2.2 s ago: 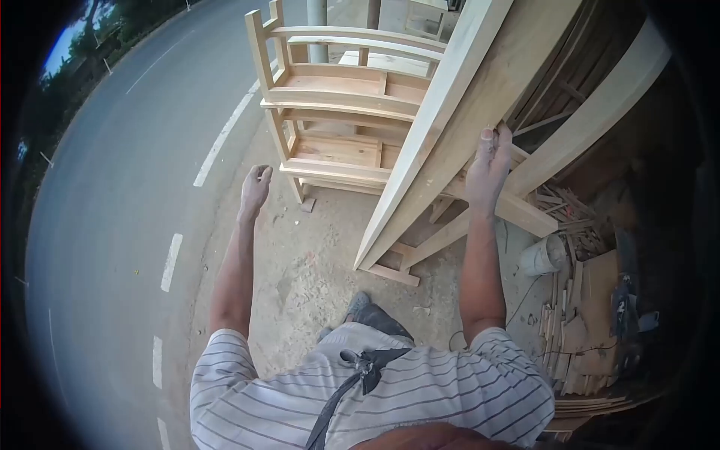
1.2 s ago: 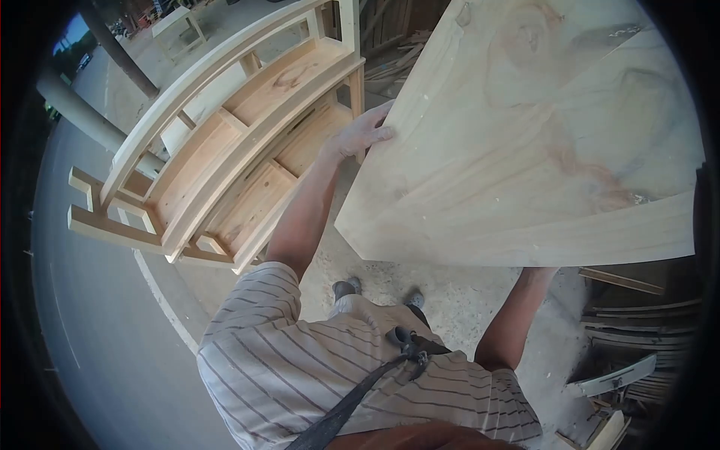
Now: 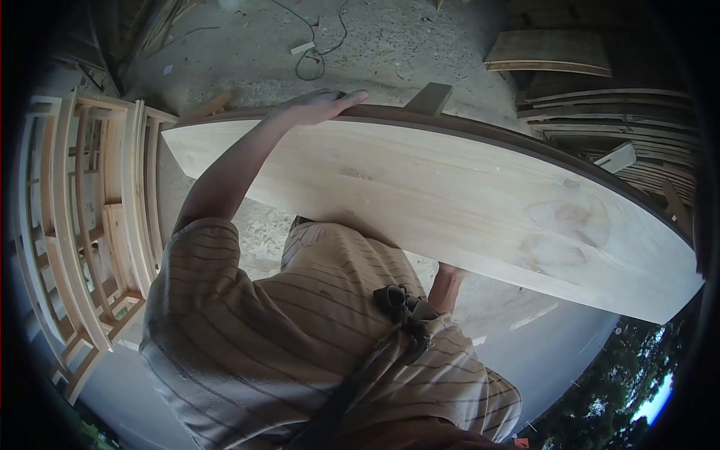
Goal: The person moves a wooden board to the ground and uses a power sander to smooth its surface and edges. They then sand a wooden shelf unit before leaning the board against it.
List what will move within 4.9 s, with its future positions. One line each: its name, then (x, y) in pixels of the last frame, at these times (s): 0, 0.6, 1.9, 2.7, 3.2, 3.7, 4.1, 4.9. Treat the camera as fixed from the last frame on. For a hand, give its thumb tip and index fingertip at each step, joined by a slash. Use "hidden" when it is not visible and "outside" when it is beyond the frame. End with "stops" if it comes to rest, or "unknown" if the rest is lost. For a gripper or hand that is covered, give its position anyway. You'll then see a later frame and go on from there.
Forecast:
long pale wooden bench: (416, 186) (447, 234) (420, 185) (386, 183) stops
left hand: (364, 98)/(345, 99) (453, 173)/(423, 180) (404, 138)/(384, 138) (380, 263)/(360, 262) (491, 261)/(475, 265) (541, 239)/(527, 247) (576, 216)/(572, 210) (564, 160)/(557, 158)

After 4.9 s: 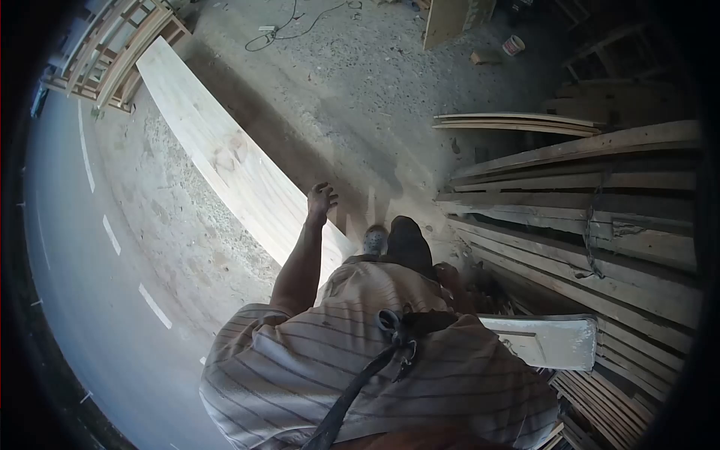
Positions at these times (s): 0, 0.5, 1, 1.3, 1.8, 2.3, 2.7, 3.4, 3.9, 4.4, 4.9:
blue corded power sander with red disc: hidden hidden outside outside outside outside outside outside outside (166, 5) (170, 22)
left hand: (330, 186)/(328, 182) (322, 167)/(323, 176) (295, 52)/(305, 60) outside outside/(321, 4) outside outside outside outside (165, 34)/(154, 43) (162, 48)/(153, 50)
right hand: (433, 269)/(434, 265) (450, 130)/(453, 136) (382, 6)/(386, 11) outside outside outside outside outside outside (165, 6)/(167, 8) (169, 24)/(172, 26)

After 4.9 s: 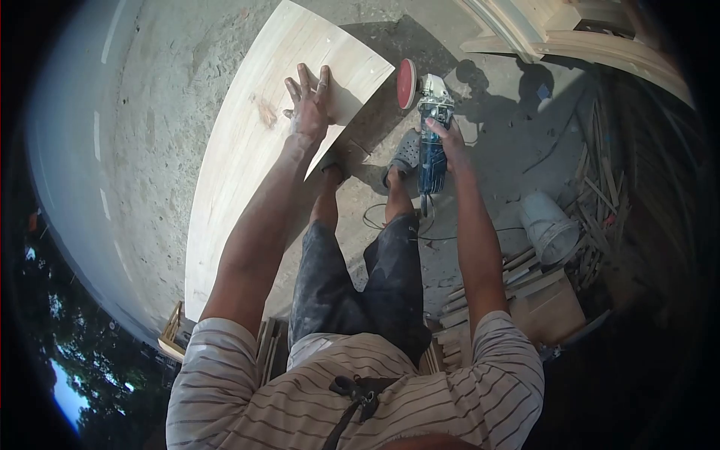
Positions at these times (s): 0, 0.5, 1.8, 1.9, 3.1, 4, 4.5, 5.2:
blue corded power sander with red disc: (434, 126) (434, 115) (452, 85) (451, 86) (450, 93) (429, 100) outside outside
left hand: (329, 117)/(329, 69) (333, 122)/(326, 70) (324, 114)/(328, 71) (325, 111)/(328, 69) (332, 123)/(328, 70) (323, 110)/(324, 68) (303, 90)/(263, 57) (301, 93)/(264, 55)
right hand: (427, 120)/(429, 112) (425, 114)/(429, 103) (437, 84)/(443, 69) (436, 86)/(443, 72) (435, 83)/(436, 92) (430, 73)/(418, 88) outside outside

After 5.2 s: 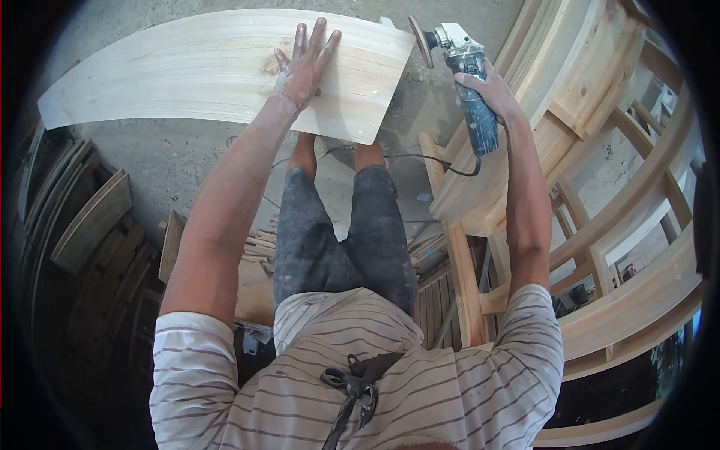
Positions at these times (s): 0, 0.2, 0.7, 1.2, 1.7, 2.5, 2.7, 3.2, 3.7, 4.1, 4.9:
blue corded power sander with red disc: (470, 81) (469, 79) (483, 43) (483, 49) (456, 89) (470, 30) (475, 43) (456, 98) (318, 286) (70, 212) hidden
left hand: (312, 83)/(341, 33) (313, 84)/(342, 34) (308, 77)/(340, 31) (308, 67)/(338, 31) (310, 70)/(340, 32) (312, 77)/(337, 29) (313, 76)/(336, 29) (310, 60)/(337, 30) (210, 208)/(197, 189) (127, 240)/(134, 228) (91, 213)/(97, 212)
right hand: (456, 76)/(465, 64) (455, 76)/(465, 64) (464, 40)/(472, 29) (460, 49)/(472, 39) (450, 66)/(443, 79) (441, 30)/(459, 20) (442, 36)/(461, 35) (453, 71)/(443, 82) (313, 274)/(305, 244) (46, 199)/(60, 191) unknown

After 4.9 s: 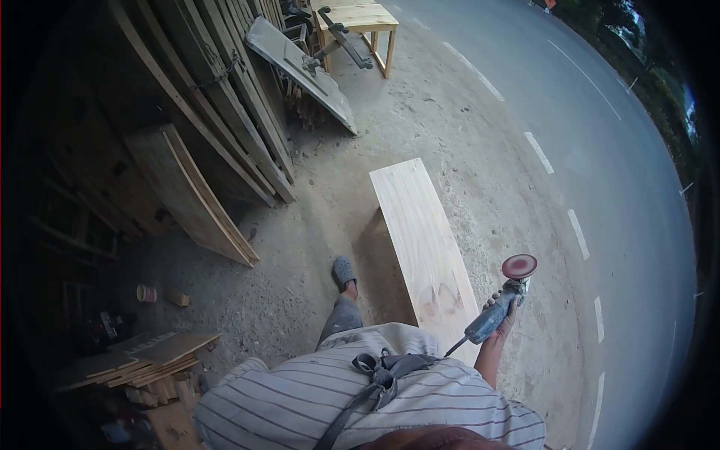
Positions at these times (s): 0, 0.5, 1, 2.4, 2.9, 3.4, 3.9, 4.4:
blue corded power sander with red disc: (498, 308) (464, 232) (426, 164) (354, 125) (361, 149) (364, 152) (365, 152) (358, 152)
left hand: (296, 353)/(295, 359) (367, 112)/(364, 111) (353, 124)/(350, 127) (400, 164)/(390, 182) unknown
right hand: (517, 299)/(502, 293) (480, 227)/(471, 224) (440, 164)/(434, 167) (354, 128)/(355, 128) (364, 151)/(365, 152) (366, 155)/(368, 157) (366, 155)/(368, 157) (359, 155)/(361, 156)

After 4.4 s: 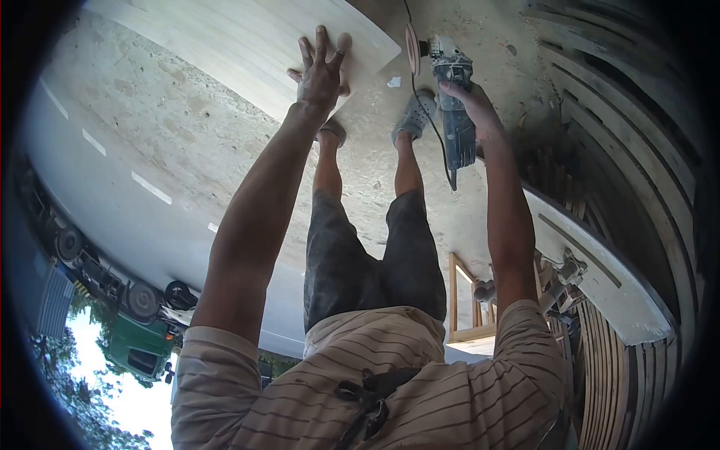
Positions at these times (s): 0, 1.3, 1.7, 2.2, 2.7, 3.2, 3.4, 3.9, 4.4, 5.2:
blue corded power sander with red disc: (453, 96) (435, 108) (466, 76) (440, 108) (402, 158) (308, 230) (286, 214) (264, 178) (263, 176) (285, 200)
right hand: (444, 84)/(440, 89) (434, 84)/(421, 93) (443, 66)/(451, 75) (433, 84)/(426, 99) (404, 144)/(395, 146) (308, 229)/(306, 222) (288, 210)/(288, 203) (272, 176)/(269, 169) (274, 175)/(273, 167) (285, 190)/(287, 187)

